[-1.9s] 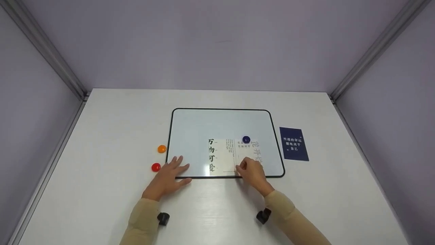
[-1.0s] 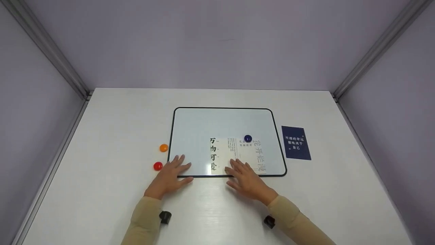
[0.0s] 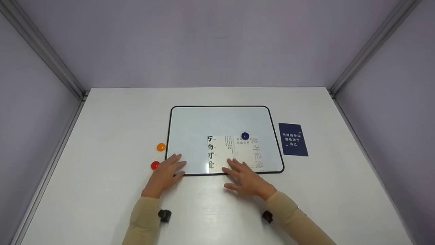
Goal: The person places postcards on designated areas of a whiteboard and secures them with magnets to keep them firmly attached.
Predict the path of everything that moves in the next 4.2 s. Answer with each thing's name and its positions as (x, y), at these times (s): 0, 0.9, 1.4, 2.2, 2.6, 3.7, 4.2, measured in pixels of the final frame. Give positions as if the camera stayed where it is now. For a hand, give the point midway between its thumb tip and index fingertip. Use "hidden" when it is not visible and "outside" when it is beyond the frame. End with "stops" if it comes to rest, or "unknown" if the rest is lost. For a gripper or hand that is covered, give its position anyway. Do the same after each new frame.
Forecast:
left hand: (186, 166) (172, 156) (166, 157) (158, 162) stops

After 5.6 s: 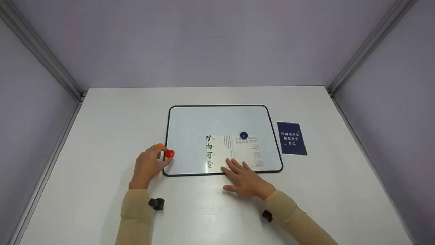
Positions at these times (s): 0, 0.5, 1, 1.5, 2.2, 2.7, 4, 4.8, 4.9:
red round magnet: (170, 154) (177, 152) (183, 150) (188, 149) (195, 146) (199, 143) (209, 135) (214, 132) (214, 132)
left hand: (171, 154) (178, 152) (184, 150) (190, 149) (196, 146) (199, 144) (210, 135) (215, 132) (215, 132)

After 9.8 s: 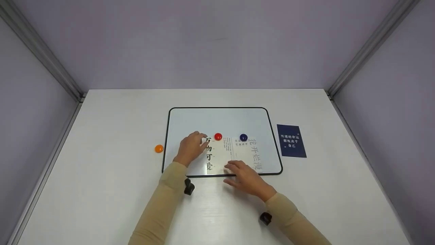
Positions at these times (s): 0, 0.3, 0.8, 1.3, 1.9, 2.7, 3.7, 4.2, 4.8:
left hand: (208, 139) (206, 142) (202, 146) (197, 153) (190, 160) (179, 167) (178, 170) unknown
right hand: (225, 172) (226, 172) (229, 170) (231, 167) (234, 166) (242, 162) (256, 156) (264, 151) (276, 147)

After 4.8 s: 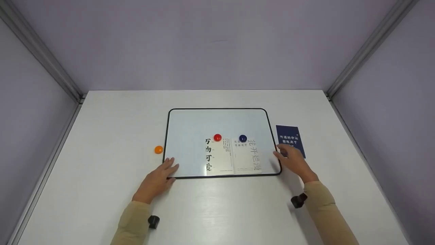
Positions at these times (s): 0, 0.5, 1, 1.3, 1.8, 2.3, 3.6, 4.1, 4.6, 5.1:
right hand: (275, 148) (286, 147) (295, 148) (298, 149) (301, 151) (299, 153) (301, 152) (305, 152) (305, 149) (300, 146)

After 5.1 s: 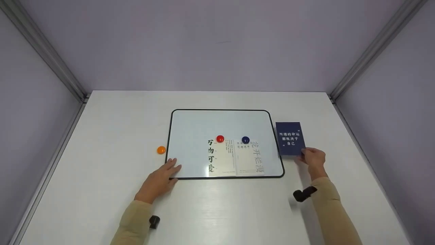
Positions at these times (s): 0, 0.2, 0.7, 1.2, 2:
dark blue postcard: (290, 139) (287, 138) (278, 138) (271, 138) (263, 140)
right hand: (303, 149) (300, 148) (292, 148) (285, 147) (276, 148)

